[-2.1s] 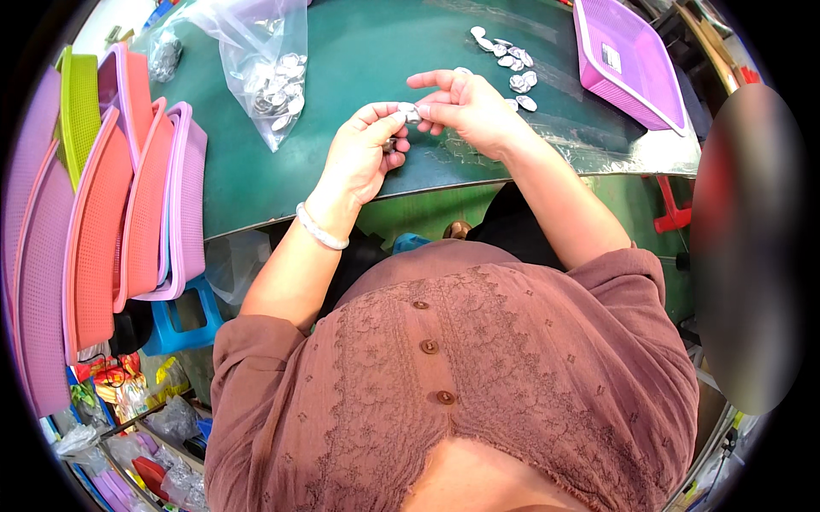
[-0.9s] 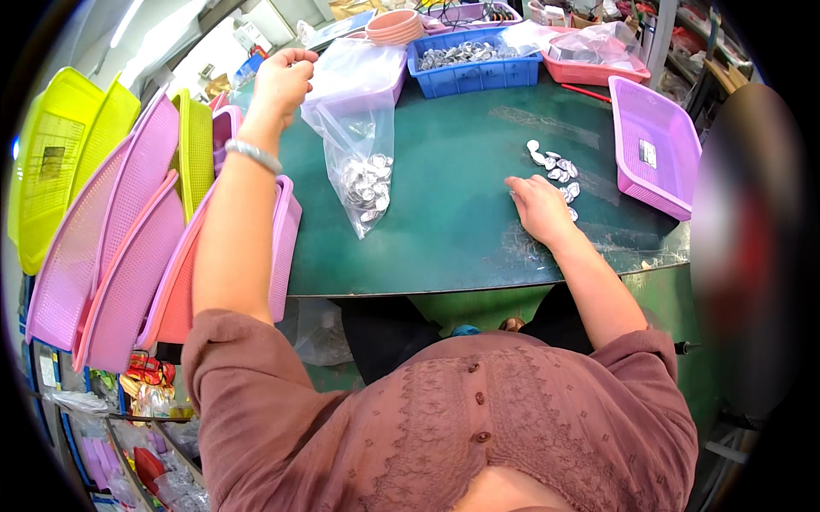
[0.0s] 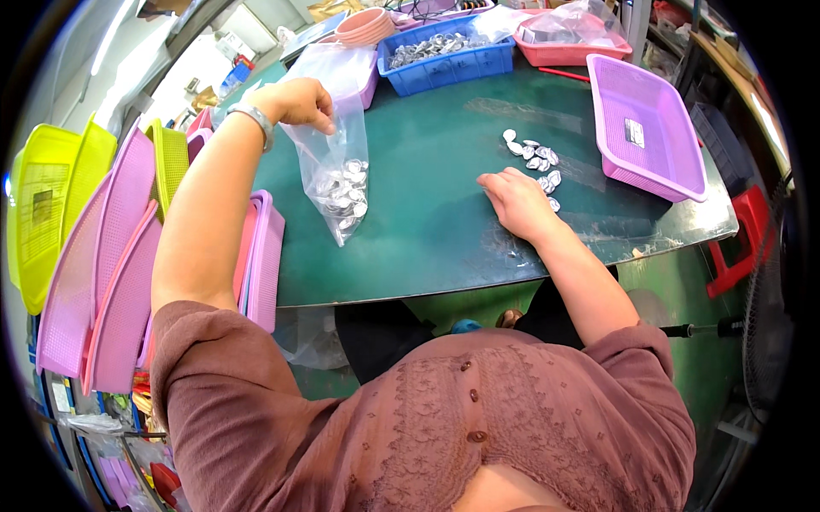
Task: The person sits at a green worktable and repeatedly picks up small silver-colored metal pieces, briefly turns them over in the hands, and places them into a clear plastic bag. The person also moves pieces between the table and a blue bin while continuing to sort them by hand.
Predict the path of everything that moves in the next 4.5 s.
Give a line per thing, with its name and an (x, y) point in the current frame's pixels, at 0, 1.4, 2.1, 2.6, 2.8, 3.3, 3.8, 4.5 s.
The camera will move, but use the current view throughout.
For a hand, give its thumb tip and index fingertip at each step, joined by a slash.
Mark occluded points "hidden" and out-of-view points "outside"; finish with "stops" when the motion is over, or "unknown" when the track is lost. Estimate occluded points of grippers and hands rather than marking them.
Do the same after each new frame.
oval silver metal piece: hidden (484, 187) (476, 194) (474, 191) (476, 189) (466, 182) (465, 184) hidden
pile of silver metal pieces: (538, 157) (538, 157) (538, 157) (538, 157) (536, 152) (495, 189) (529, 204) (529, 204)
left hand: (324, 133)/(320, 120) (475, 178)/(479, 182) (467, 187)/(474, 185) (460, 186)/(476, 179) (462, 182)/(478, 178) (460, 179)/(467, 173) (460, 180)/(463, 168) (446, 168)/(452, 164)
right hand: (494, 194)/(485, 182) (489, 184)/(483, 169) (490, 193)/(483, 167) (530, 154)/(521, 136) (523, 148)/(514, 124) (501, 202)/(481, 178) (469, 177)/(464, 164) (463, 91)/(463, 84)

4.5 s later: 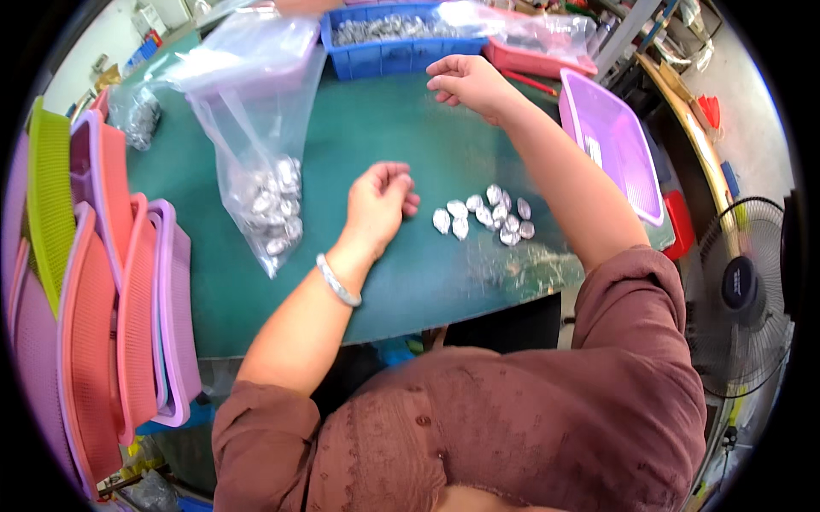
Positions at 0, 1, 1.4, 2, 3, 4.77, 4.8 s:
oval silver metal piece: (441, 220) (437, 193) (435, 195) (429, 199) (436, 211) stops
left hand: (406, 176)/(409, 171) (425, 191)/(432, 195) (420, 191)/(427, 192) (415, 194)/(424, 196) (423, 206)/(430, 208) stops
right hand: (432, 84)/(428, 76) (447, 187)/(438, 164) (449, 182)/(439, 165) (447, 97)/(440, 88) (411, 34)/(401, 25) (389, 52)/(381, 49) (389, 52)/(381, 49)

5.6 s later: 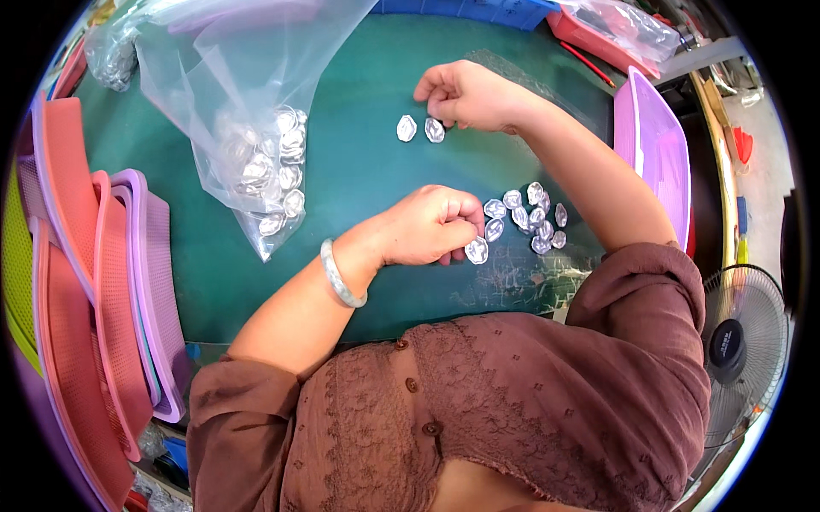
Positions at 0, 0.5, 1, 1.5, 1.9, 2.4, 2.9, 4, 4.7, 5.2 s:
oval silver metal piece: (477, 250) (475, 255) (477, 254) (480, 278) (479, 277) (480, 277) (481, 276) (479, 275) (474, 264) (467, 177)
oval silver metal piece: (406, 128) (406, 128) (406, 128) (406, 128) (406, 128) (410, 127) (427, 140) hidden hidden hidden
oval silver metal piece: (434, 129) (434, 127) (437, 131) (423, 159) (423, 159) (423, 159) (423, 159) (423, 151) (427, 17) hidden
left hand: (471, 231)/(476, 242) (471, 238)/(472, 247) (473, 237)/(474, 246) (479, 260)/(478, 269) (479, 262)/(476, 269) (478, 259)/(475, 269) (479, 258)/(477, 266) (478, 259)/(478, 267) (471, 249)/(475, 257) (450, 166)/(461, 170)
right hand: (435, 114)/(423, 103) (456, 121)/(436, 91) (442, 138)/(418, 103) (472, 142)/(446, 114) (450, 151)/(425, 128) (425, 122)/(392, 102) (464, 140)/(430, 109) (440, 153)/(398, 124) (428, 27)/(417, 5) (456, 58)/(446, 29)

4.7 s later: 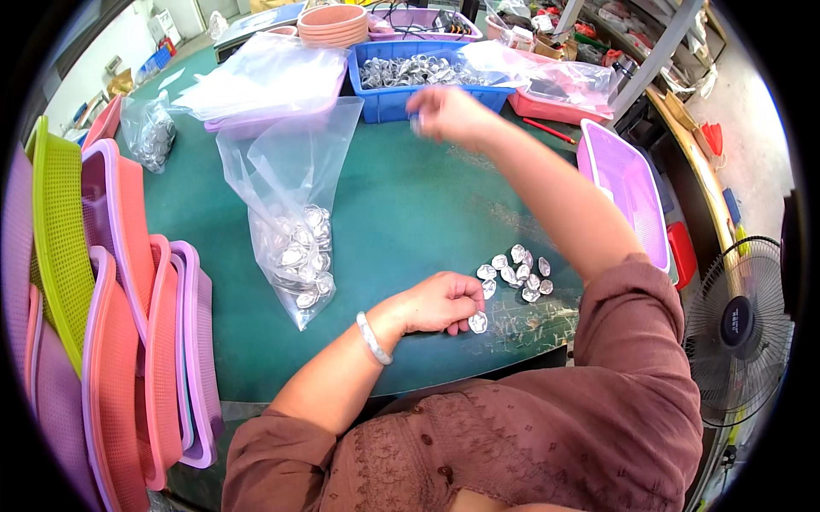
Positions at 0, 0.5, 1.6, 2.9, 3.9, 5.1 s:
oval silver metal piece: (478, 321) (462, 250) (455, 233) (438, 259) (441, 271) (425, 259)
oval silver metal piece: (486, 271) (486, 271) (486, 271) (490, 273) (469, 254) (442, 253)
left hand: (474, 309)/(478, 315) (447, 244)/(457, 246) (438, 232)/(447, 227) (445, 243)/(453, 237) (454, 246)/(458, 246) (433, 235)/(443, 228)
right hand: (418, 132)/(408, 113) (441, 157)/(432, 134) (472, 232)/(465, 207) (493, 269)/(465, 240) (477, 247)/(466, 212) (495, 290)/(457, 254)

